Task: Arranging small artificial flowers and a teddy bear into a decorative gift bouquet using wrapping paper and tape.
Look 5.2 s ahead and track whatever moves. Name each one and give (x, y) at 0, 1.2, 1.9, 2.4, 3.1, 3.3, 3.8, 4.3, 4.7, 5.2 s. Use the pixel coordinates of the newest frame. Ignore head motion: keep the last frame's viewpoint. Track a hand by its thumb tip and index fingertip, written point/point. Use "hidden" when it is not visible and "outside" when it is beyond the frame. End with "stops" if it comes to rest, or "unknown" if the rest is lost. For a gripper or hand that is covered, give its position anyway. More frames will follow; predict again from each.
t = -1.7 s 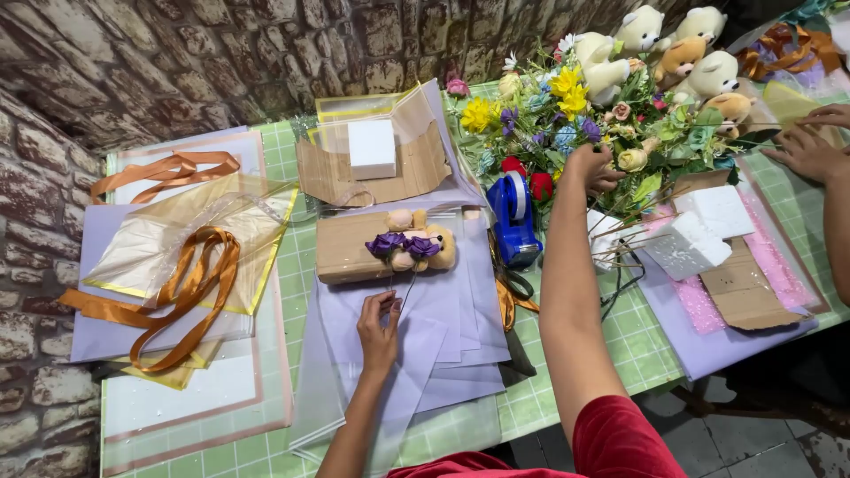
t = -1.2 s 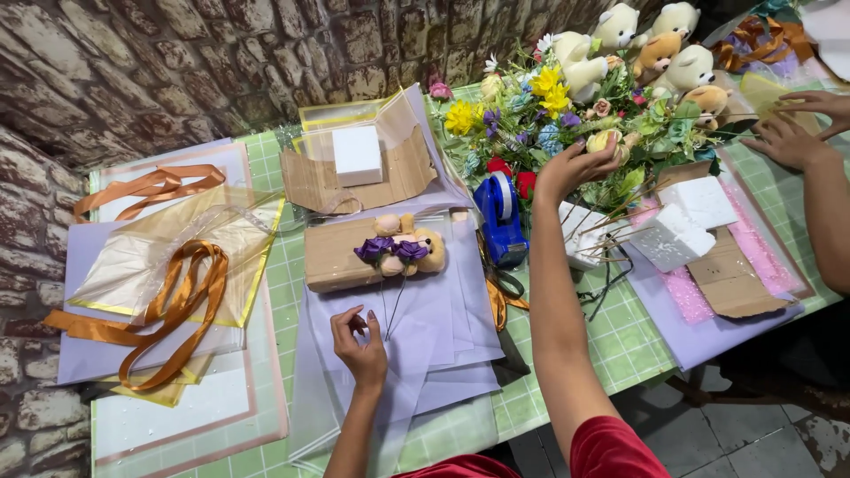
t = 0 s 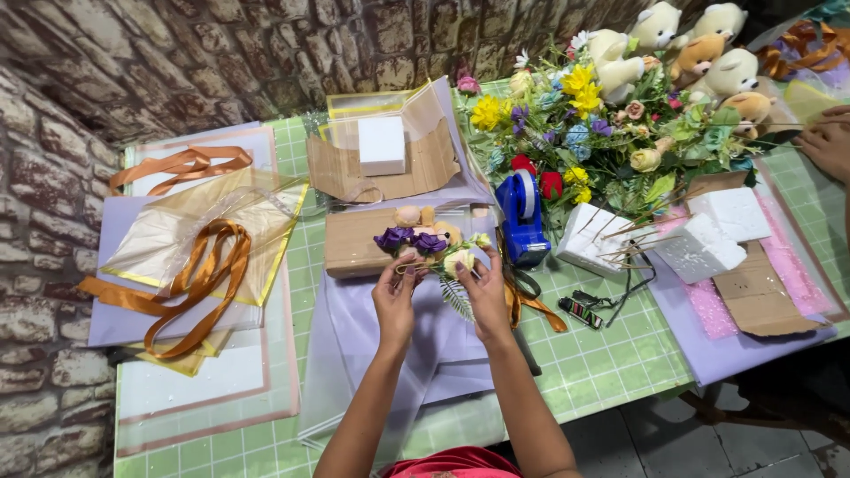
cream rose with fern sprig: (458, 266) (458, 285) (453, 288) (458, 288) (456, 286) (455, 288) (449, 290) (440, 304) (443, 310) (422, 310)
left hand: (412, 266)/(411, 253) (420, 278)/(418, 267) (421, 275)/(418, 268) (428, 282)/(427, 271) (425, 275)/(427, 271) (427, 275)/(429, 272) (420, 269)/(423, 265) (441, 281)/(439, 267) (447, 297)/(441, 287) (430, 285)/(433, 287)
right hand: (461, 265)/(481, 246) (432, 281)/(433, 275) (428, 280)/(430, 272) (432, 284)/(430, 279) (428, 278)/(427, 276) (430, 278)/(429, 277) (423, 279)/(423, 273) (435, 280)/(446, 253) (441, 278)/(447, 266) (442, 281)/(437, 270)

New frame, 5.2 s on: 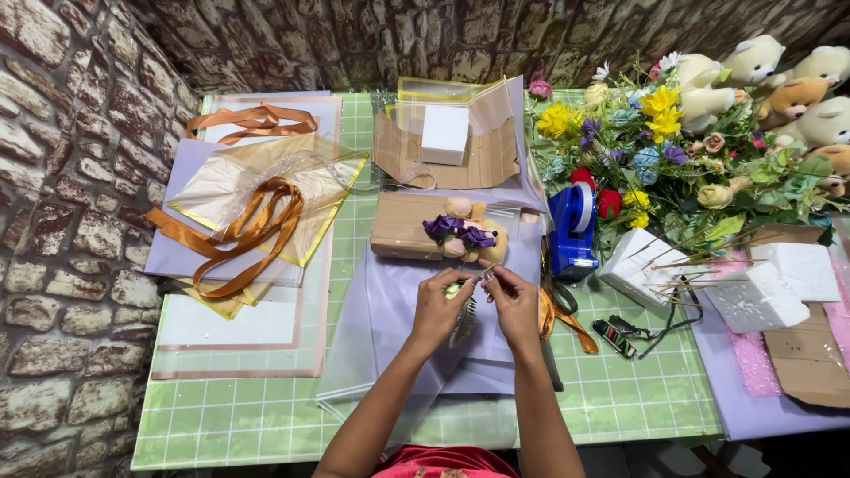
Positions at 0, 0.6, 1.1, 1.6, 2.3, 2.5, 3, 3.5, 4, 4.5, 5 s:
cream rose with fern sprig: (461, 300) (467, 306) (465, 307) (459, 312) (452, 321) (449, 320) (476, 308) (478, 298) (533, 296) (527, 294) (523, 291)
purple rose on wire stem: (440, 227) (440, 227) (440, 227) (440, 227) (440, 227) (440, 227) (440, 227) (440, 227) (448, 226) (379, 215) (336, 224)
purple rose on wire stem: (478, 236) (478, 236) (478, 236) (478, 236) (478, 236) (478, 236) (478, 236) (478, 236) (481, 240) (403, 214) (364, 206)
left hand: (475, 277)/(478, 280) (473, 284)/(479, 275) (471, 278)/(472, 277) (470, 284)/(472, 277) (467, 276)/(469, 283) (465, 277)/(467, 280) (474, 268)/(464, 247) (482, 267)/(475, 263) (476, 257)/(469, 228) (410, 232)/(390, 210) (372, 228)/(345, 201)
right hand: (486, 276)/(482, 264) (483, 275)/(484, 270) (478, 279)/(475, 268) (489, 278)/(475, 269) (477, 288)/(465, 277) (480, 283)/(468, 273) (486, 282)/(476, 269) (482, 285)/(480, 270) (518, 276)/(519, 263) (511, 275)/(512, 262) (504, 274)/(506, 265)

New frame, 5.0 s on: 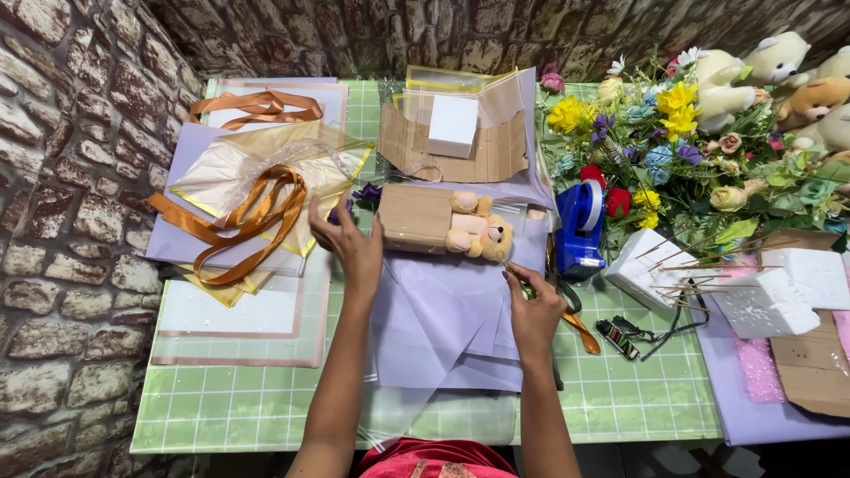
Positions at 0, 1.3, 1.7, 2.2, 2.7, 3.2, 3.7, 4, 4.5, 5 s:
cream rose with fern sprig: (526, 289) (498, 246) (484, 234) (502, 229) (478, 243) (485, 247) (486, 246) (486, 246) (479, 252) (482, 253)
left hand: (374, 220)/(347, 192) (449, 242)/(418, 194) stops
right hand: (507, 272)/(510, 263) (490, 246)/(490, 242) (466, 237)/(473, 236) (455, 238)/(460, 235) (465, 256)/(469, 231) (483, 262)/(484, 237) (500, 247)/(511, 223) (489, 257)/(497, 234) (480, 271)/(485, 257) (482, 269)/(492, 246)

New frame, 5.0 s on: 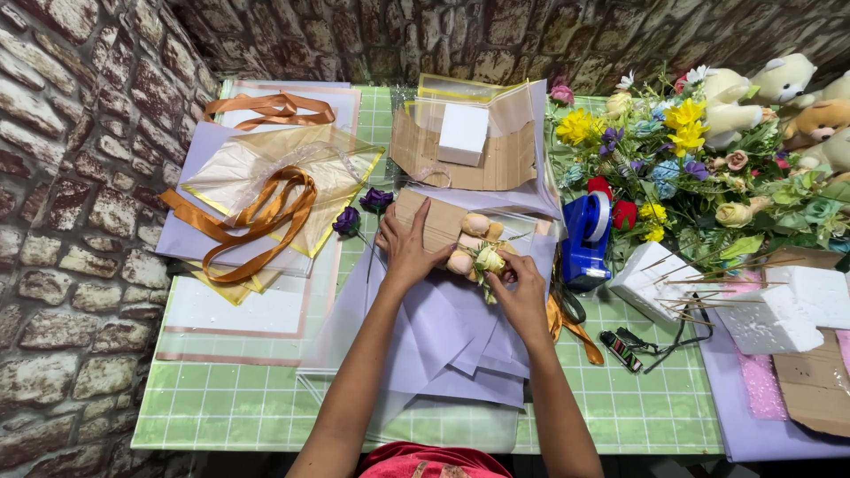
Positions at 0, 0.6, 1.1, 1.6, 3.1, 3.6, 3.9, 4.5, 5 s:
cream rose with fern sprig: (490, 259) (490, 243) (480, 243) (472, 241) (475, 232) stops
purple rose on wire stem: (347, 220) (347, 220) (347, 220) (347, 220) (347, 220) (347, 220) (347, 220) (348, 219) (407, 205)
left hand: (456, 249)/(426, 199) (456, 247)/(423, 200) (457, 248)/(424, 201) (458, 248)/(425, 200) (458, 245)/(423, 199) (459, 245)/(423, 199) (449, 229)/(417, 200) (373, 243)/(338, 220) (410, 242)/(404, 236)
right hand: (489, 274)/(500, 252) (509, 251)/(496, 237) (492, 256)/(485, 239) (482, 255)/(475, 238) (500, 262)/(515, 237) (485, 266)/(501, 241) (453, 277)/(469, 242) (470, 276)/(480, 249) (495, 274)/(498, 253)

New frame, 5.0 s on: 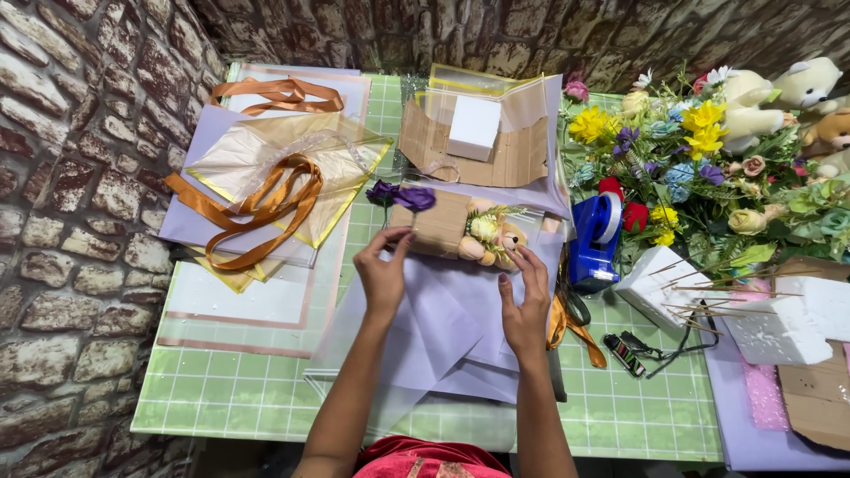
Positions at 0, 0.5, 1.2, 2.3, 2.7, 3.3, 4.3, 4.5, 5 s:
purple rose on wire stem: (416, 199) (513, 281) (562, 270) (543, 281) (591, 279) (572, 264) (553, 258) stops
left hand: (417, 236)/(411, 231) (487, 293)/(487, 293) (456, 284)/(447, 272) (433, 266)/(434, 263) (405, 253)/(406, 241) (436, 272)/(430, 232) (439, 273)/(438, 226) (447, 271)/(450, 228) (445, 276)/(451, 231)
right hand: (502, 273)/(506, 251) (490, 283)/(497, 278) (523, 282)/(545, 268) (518, 275)/(509, 268) (553, 269)/(553, 264) (533, 247)/(535, 243) (515, 246)/(517, 243) stops

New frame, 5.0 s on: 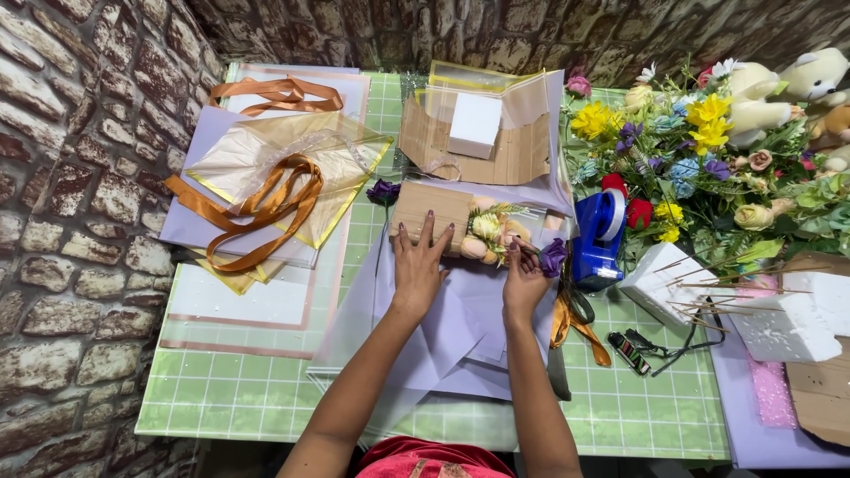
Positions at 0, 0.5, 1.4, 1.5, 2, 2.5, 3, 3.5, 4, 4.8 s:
purple rose on wire stem: (552, 258) (550, 257) (538, 257) (537, 257) (526, 253) (530, 254) (523, 261) (525, 254) (524, 250) (500, 242)
left hand: (446, 274)/(452, 229) (444, 274)/(451, 228) (441, 274)/(451, 228) (440, 274)/(450, 229) (443, 276)/(451, 227) (439, 263)/(455, 214) (431, 240)/(441, 213) (434, 235)/(447, 214) stops
right hand: (513, 244)/(517, 241) (512, 246)/(516, 242) (498, 237)/(503, 235) (498, 238)/(502, 235) (487, 234)/(492, 234) (507, 251)/(560, 235) (507, 252)/(509, 248) (505, 245)/(506, 246) (503, 243)/(504, 243) (485, 239)/(488, 240)

